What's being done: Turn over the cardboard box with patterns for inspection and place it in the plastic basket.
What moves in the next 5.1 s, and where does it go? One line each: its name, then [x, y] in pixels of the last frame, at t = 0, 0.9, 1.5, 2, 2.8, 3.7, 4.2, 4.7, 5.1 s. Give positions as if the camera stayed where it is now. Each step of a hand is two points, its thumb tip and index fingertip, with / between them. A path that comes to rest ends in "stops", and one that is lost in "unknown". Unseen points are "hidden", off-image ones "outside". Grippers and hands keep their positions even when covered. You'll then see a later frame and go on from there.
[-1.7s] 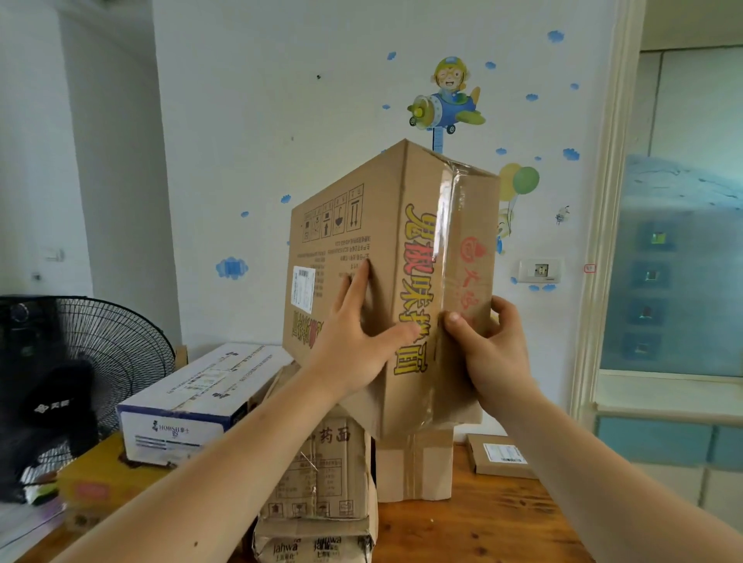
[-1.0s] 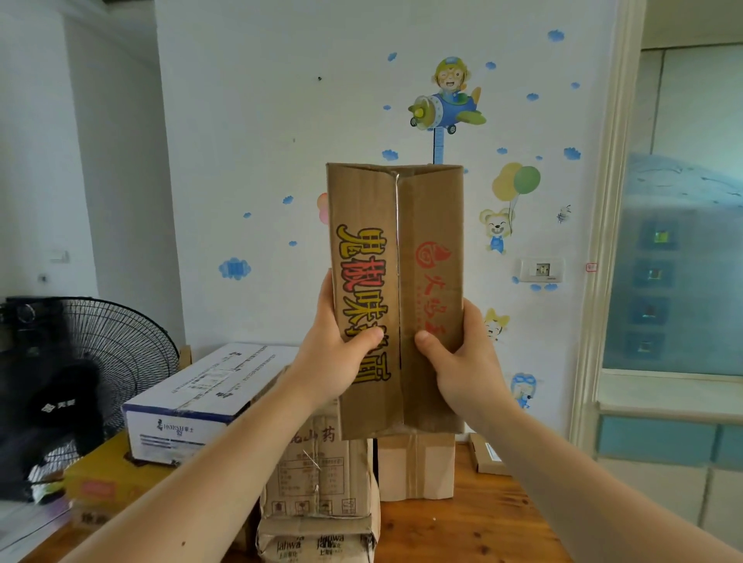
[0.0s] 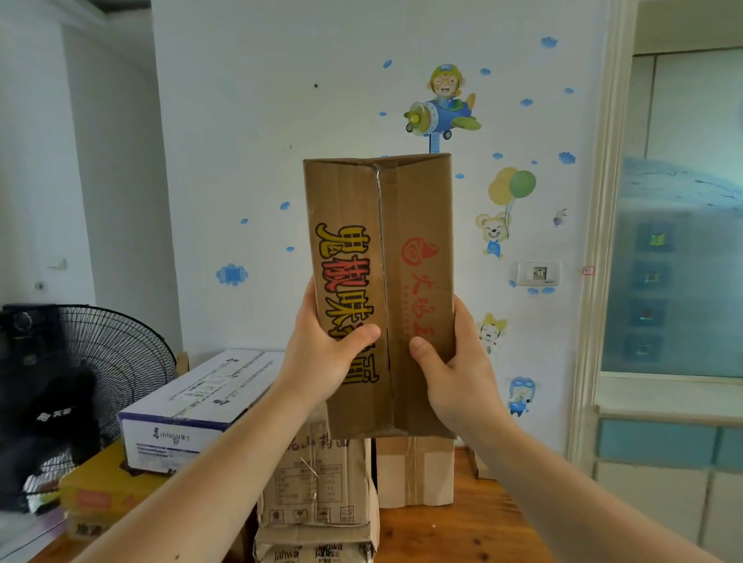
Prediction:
patterned cardboard noodle box: [384, 296] [355, 306] [364, 304] [369, 311] [370, 321] [376, 334] [371, 354] [374, 327] [372, 330]
left hand: [375, 326]/[349, 277] [338, 320]/[310, 281] [320, 313]/[293, 280] [304, 319]/[288, 285] [269, 312]/[256, 286] [266, 337]/[262, 328] [224, 312]/[221, 329] [266, 379]/[245, 335] [267, 361]/[238, 329]
right hand: [413, 332]/[438, 283] [411, 335]/[406, 302] [413, 322]/[420, 293] [434, 319]/[443, 297] [473, 347]/[511, 343] [481, 344]/[511, 345] [490, 317]/[501, 332] [482, 358]/[505, 329] [480, 358]/[502, 330]

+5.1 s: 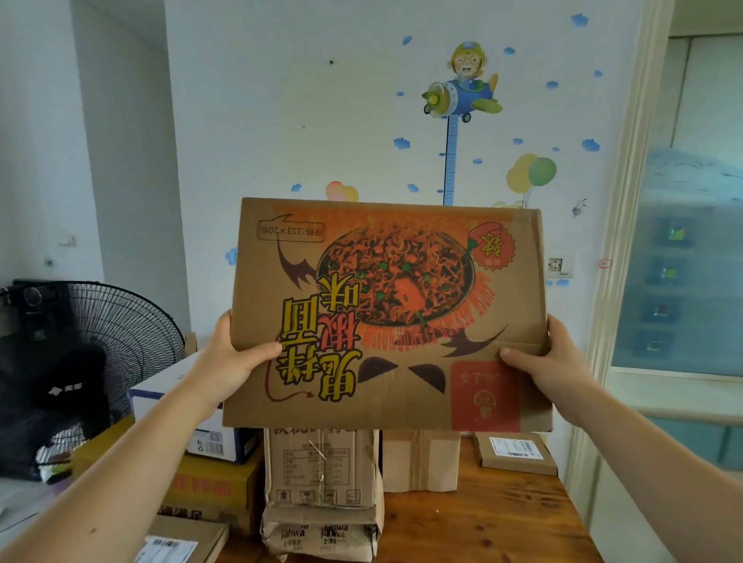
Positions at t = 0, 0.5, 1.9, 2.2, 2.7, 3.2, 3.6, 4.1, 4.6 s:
patterned cardboard noodle box: [389, 316] [365, 318] [352, 325] [356, 325] [379, 317] [412, 305] [417, 298] [415, 301] [422, 295]
left hand: [281, 344]/[252, 309] [259, 329]/[220, 298] [251, 330]/[196, 309] [249, 327]/[202, 311] [377, 314]/[327, 264] [385, 315]/[361, 256] [404, 321]/[364, 260] [411, 324]/[365, 263] [415, 345]/[375, 282]
right hand: [499, 348]/[522, 320] [519, 318]/[498, 315] [480, 331]/[472, 324] [481, 336]/[472, 320] [434, 333]/[464, 308] [427, 328]/[451, 306] [431, 328]/[461, 293] [427, 334]/[462, 293] [437, 327]/[464, 291]

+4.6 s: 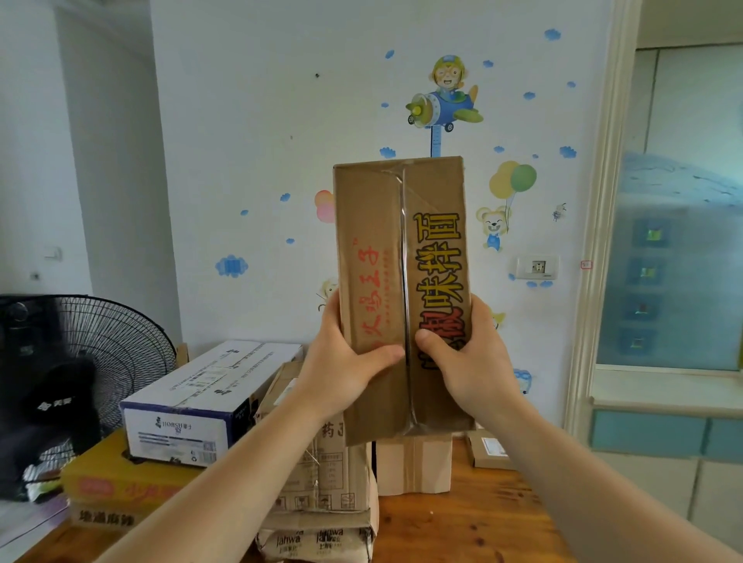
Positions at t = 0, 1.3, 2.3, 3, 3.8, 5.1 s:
patterned cardboard noodle box: [405, 300] [406, 297] [473, 320] [740, 369] outside outside
left hand: [399, 348]/[360, 289] [391, 319]/[364, 280] [450, 353]/[422, 299] [710, 409]/[653, 343] outside outside
right hand: [420, 330]/[445, 295] [426, 321]/[449, 292] [480, 362]/[526, 320] outside outside outside

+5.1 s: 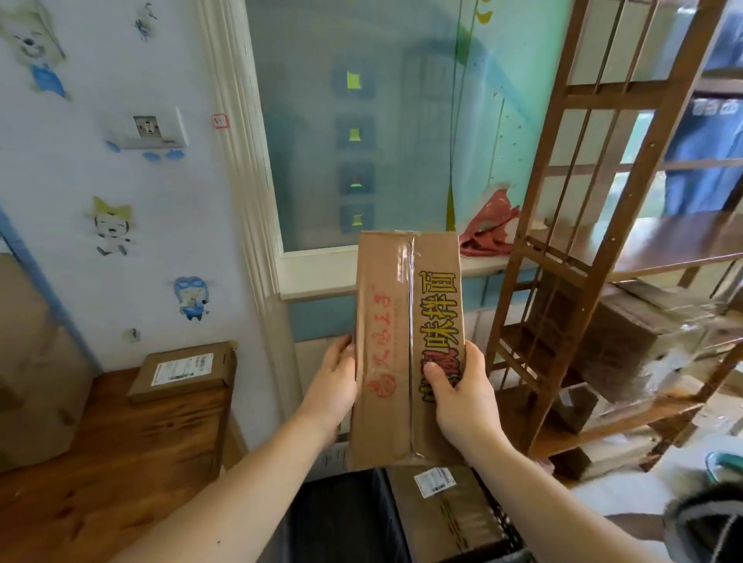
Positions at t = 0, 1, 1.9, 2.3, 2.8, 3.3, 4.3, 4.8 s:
patterned cardboard noodle box: [410, 348] [332, 355] [402, 353] [417, 343] [417, 332] [409, 328] [411, 324] [414, 306]
left hand: [357, 336]/[367, 338] [315, 361]/[322, 360] [375, 311]/[329, 299] [378, 280]/[317, 250] [367, 265]/[332, 241] [350, 279]/[325, 272] [368, 278]/[347, 287] [349, 263]/[331, 288]
right hand: [430, 359]/[447, 338] [359, 364]/[374, 330] [440, 354]/[439, 324] [461, 341]/[458, 309] [430, 321]/[439, 288] [445, 292]/[435, 276] [414, 316]/[417, 268] [403, 318]/[403, 269]

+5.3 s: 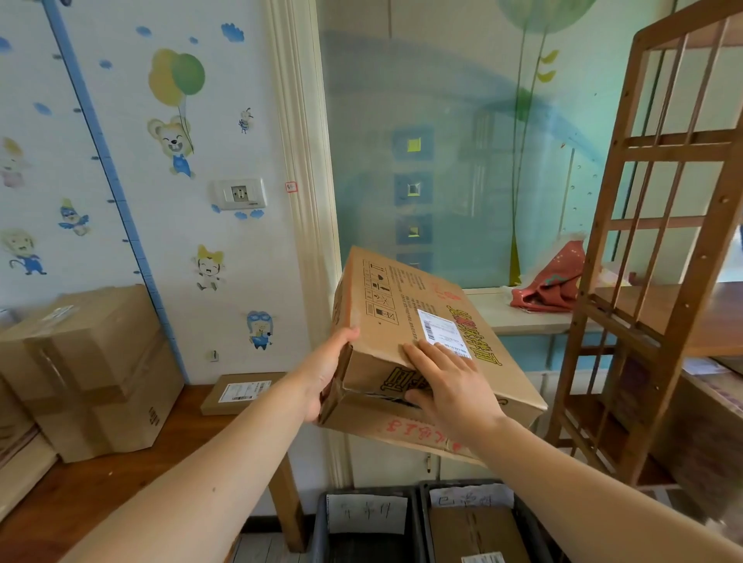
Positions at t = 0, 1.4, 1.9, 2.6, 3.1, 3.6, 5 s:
patterned cardboard noodle box: [425, 354] [408, 331] [438, 371] [473, 474] [491, 538] outside outside
left hand: [362, 326]/[367, 358] [315, 355]/[341, 357] [397, 415]/[361, 385] [432, 502]/[410, 476] outside/[435, 536] outside outside
right hand: [408, 410]/[405, 358] [520, 346]/[518, 347] [547, 418]/[545, 403] [561, 506]/[574, 507] [580, 561]/[592, 557] outside outside

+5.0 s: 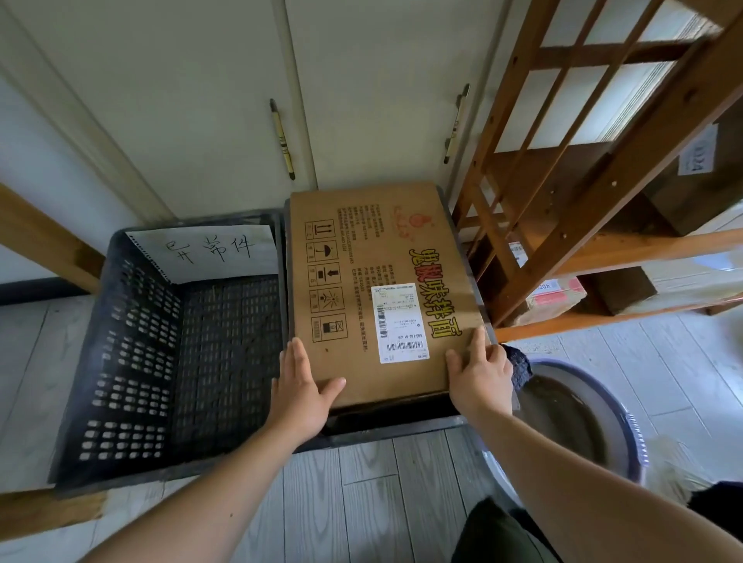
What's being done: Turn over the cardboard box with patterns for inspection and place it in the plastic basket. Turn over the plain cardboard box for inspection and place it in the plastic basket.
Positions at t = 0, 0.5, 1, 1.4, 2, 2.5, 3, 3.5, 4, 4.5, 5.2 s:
left hand: [341, 375]/[290, 336] [361, 358]/[337, 313] [283, 364]/[252, 301] unknown
right hand: [453, 347]/[483, 324] [401, 341]/[425, 306] [422, 326]/[457, 277] [522, 145]/[545, 105] unknown

